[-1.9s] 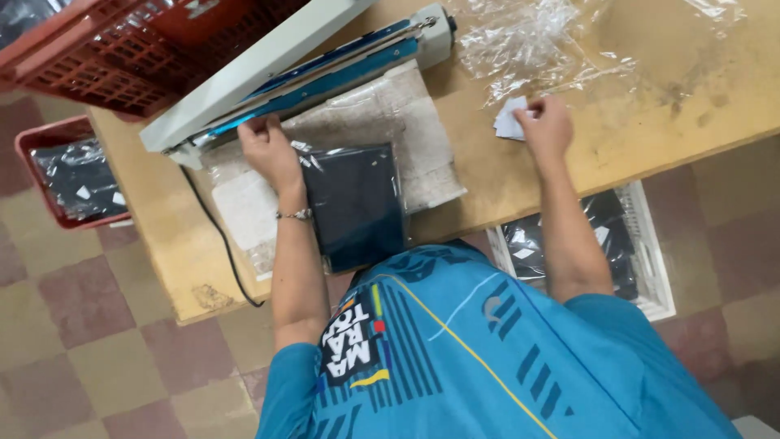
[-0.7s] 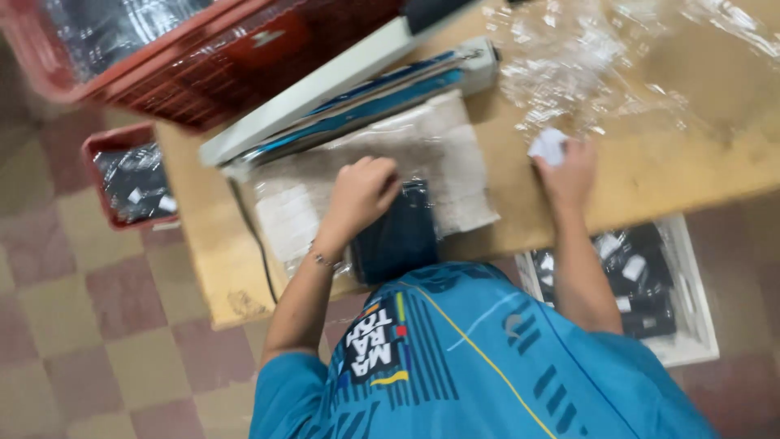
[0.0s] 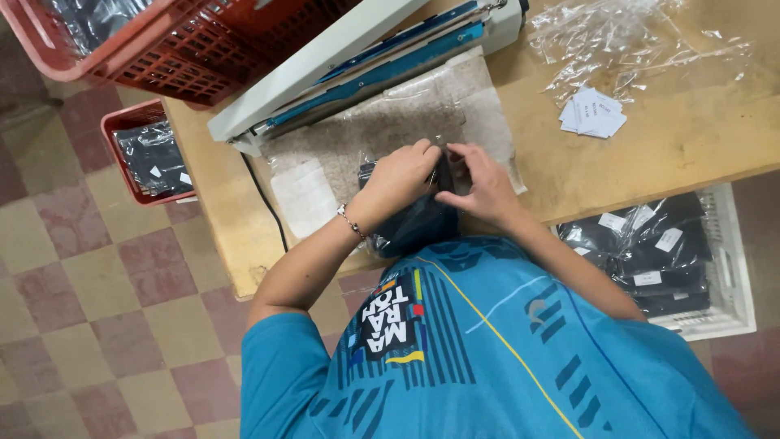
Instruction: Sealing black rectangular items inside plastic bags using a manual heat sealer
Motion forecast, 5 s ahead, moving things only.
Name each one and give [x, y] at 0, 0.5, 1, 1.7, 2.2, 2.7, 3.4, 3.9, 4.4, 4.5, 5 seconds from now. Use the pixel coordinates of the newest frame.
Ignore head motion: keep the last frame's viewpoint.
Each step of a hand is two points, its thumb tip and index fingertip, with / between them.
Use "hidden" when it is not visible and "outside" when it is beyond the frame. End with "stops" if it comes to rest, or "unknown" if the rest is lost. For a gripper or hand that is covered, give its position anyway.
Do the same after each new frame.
black rectangular item in clear plastic bag: [414, 219] [417, 205] [415, 208] [415, 208] [415, 208] [415, 208] [415, 208] [400, 225] [393, 234] [392, 231] [389, 262]
small white paper label: [594, 112] [594, 112] [599, 103] [608, 111] [541, 128] [522, 124] [420, 141] [406, 202] [394, 249] hidden hidden
left hand: [431, 191]/[429, 164] [421, 138]/[417, 132] [146, 276]/[150, 296] [575, 145]/[571, 123] [522, 161]/[506, 142] [492, 136]/[489, 132] [431, 147]/[429, 149] [391, 197]/[385, 186] [401, 233]/[390, 230] [408, 255]/[392, 246] [343, 294]/[327, 289]
right hand: [435, 195]/[447, 145] [463, 187]/[474, 156] [568, 121]/[601, 105] [559, 122]/[568, 120] [503, 147]/[516, 128] [511, 132]/[522, 121] [433, 159]/[427, 145] [380, 170]/[375, 160] [401, 218]/[405, 205] [406, 227]/[418, 214] [441, 244]/[450, 232]

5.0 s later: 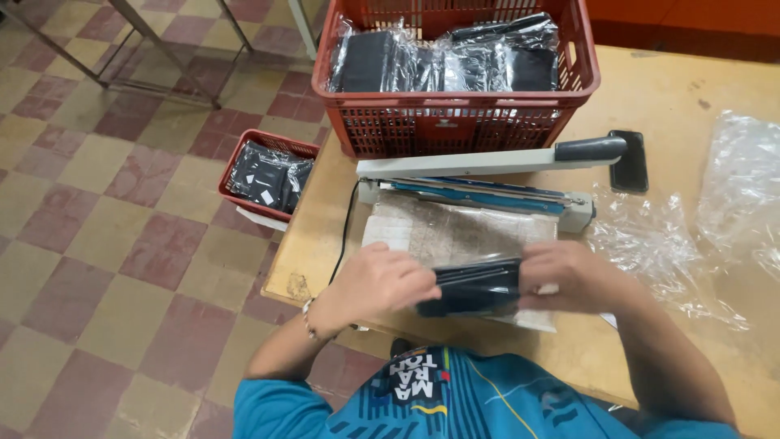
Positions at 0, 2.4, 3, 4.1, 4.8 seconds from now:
black rectangular item in clear plastic bag: [473, 288] [472, 262] [470, 276] [469, 264] [473, 246]
right hand: [511, 299]/[521, 294] [732, 325]/[723, 324] [516, 228]/[520, 227] [518, 211]/[519, 206] [524, 197]/[529, 199]

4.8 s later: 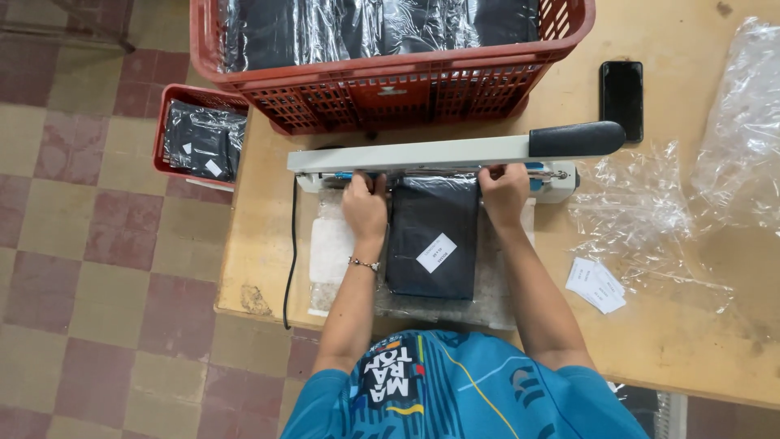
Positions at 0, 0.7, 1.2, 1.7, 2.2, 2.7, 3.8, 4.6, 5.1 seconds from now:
heat sealer's grey lever arm with black handle: [456, 151] [446, 152] [429, 165] [429, 166] [441, 163] [440, 167] [432, 170] stops
left hand: [385, 179]/[372, 189] [468, 247]/[457, 199] [466, 246]/[455, 197] [466, 246]/[456, 198] [464, 236]/[451, 195] [441, 237]/[425, 205] [425, 231]/[405, 205] [401, 228]/[384, 237] [396, 220]/[388, 223]
right hand: [489, 170]/[494, 174] [452, 168]/[462, 168] [439, 151]/[462, 149] [442, 152]/[462, 155] [443, 139]/[471, 141] [440, 148]/[473, 150] [437, 159]/[464, 156] stops

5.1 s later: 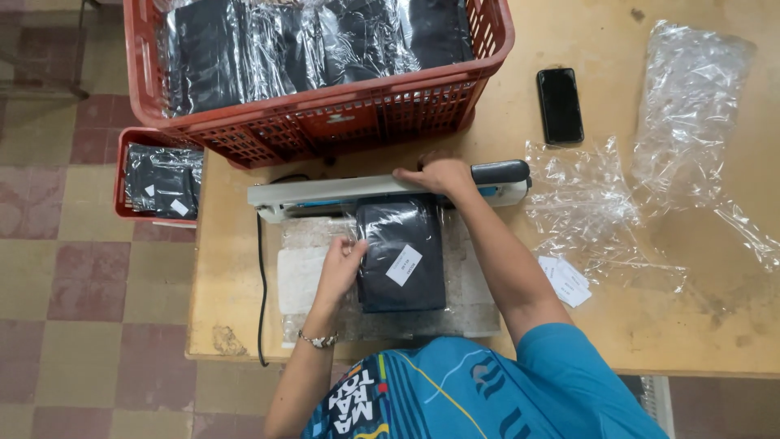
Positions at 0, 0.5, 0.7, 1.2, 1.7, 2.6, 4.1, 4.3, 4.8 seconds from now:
black rectangular item in clear plastic bag: [401, 255] [402, 254] [403, 257] [403, 255] [404, 256] [405, 254] [406, 286] [407, 301] [389, 321]
small white paper label: [403, 265] [406, 264] [405, 266] [406, 267] [407, 267] [407, 266] [412, 323] [407, 342] [380, 358]
heat sealer's grey lever arm with black handle: [389, 185] [389, 185] [389, 186] [391, 186] [392, 187] [391, 186] [398, 168] stops
left hand: [362, 241]/[356, 244] [388, 241]/[381, 239] [392, 246]/[384, 240] [389, 244]/[382, 242] [385, 243]/[377, 245] [378, 241]/[371, 245] [364, 283]/[361, 259] [341, 269]/[345, 263] [343, 271]/[345, 268]
right hand: [394, 174]/[424, 173] [393, 177]/[422, 171] [394, 175]/[418, 155] [393, 176]/[420, 154] [394, 178]/[419, 155] [393, 177]/[418, 154] [431, 258]/[435, 245] [437, 273]/[440, 254] [422, 287]/[426, 268]

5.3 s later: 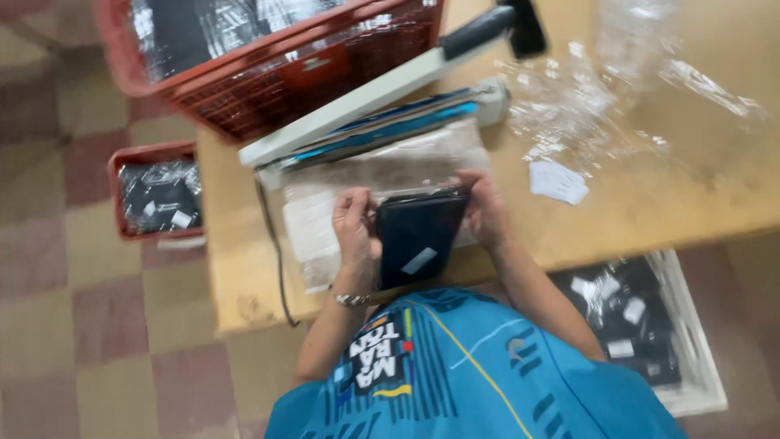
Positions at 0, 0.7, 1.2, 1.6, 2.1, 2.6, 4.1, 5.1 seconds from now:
black rectangular item in clear plastic bag: [418, 238] [669, 360] [653, 312] stops
small white paper label: [419, 261] [633, 378] hidden hidden hidden hidden hidden hidden
black rectangular item in clear plastic bag: [177, 34] [177, 34] [177, 34] [177, 34] [177, 34] [167, 32] [426, 231] [415, 219]
small white paper label: hidden hidden hidden hidden hidden hidden [564, 168] [549, 172]
left hand: [366, 188]/[365, 194] [459, 200]/[461, 203] [434, 210]/[434, 210] [295, 33]/[290, 39] [262, 1]/outside [178, 10]/[178, 17] [378, 196]/[384, 194] [469, 201]/[469, 191]
right hand: [461, 189]/[458, 186] [669, 381]/[676, 381] [681, 324]/[689, 331] [527, 222]/[528, 220] [503, 200]/[504, 197] [497, 199]/[497, 194] [460, 186]/[464, 170] [534, 181]/[541, 178]

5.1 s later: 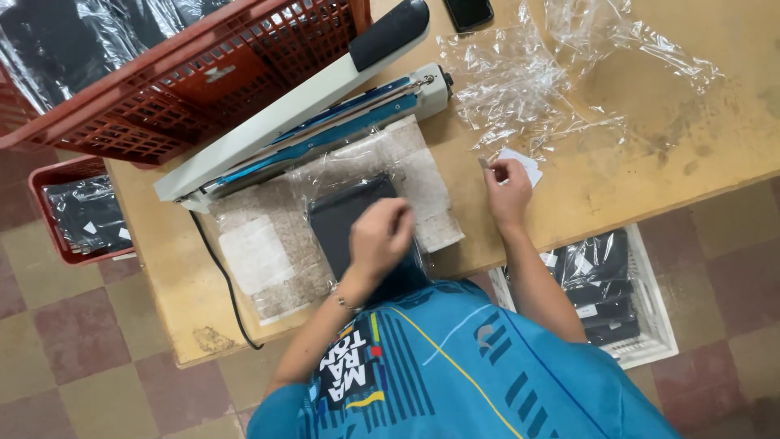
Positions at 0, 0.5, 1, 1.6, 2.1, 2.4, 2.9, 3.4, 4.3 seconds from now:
black rectangular item in clear plastic bag: [360, 232] [360, 232] [360, 232] [360, 232] [374, 236] [371, 236] [365, 250] [373, 257] [356, 328]
small white paper label: [497, 166] [496, 181] [499, 182] [473, 212] [371, 177] [347, 167] [325, 224] [333, 272] hidden
left hand: [412, 213]/[410, 204] [490, 202]/[482, 188] [490, 204]/[484, 196] [453, 205]/[458, 204] [330, 177]/[310, 154] [312, 166]/[309, 168] [323, 199]/[330, 193] [328, 223]/[329, 221] [248, 420]/[242, 414]
right hand: [486, 171]/[492, 168] [489, 191]/[499, 181] [490, 192]/[499, 181] [493, 173]/[481, 179] [398, 168]/[389, 148] [374, 147]/[374, 143] [342, 192]/[338, 191] [343, 228]/[375, 206] [429, 312]/[445, 304]

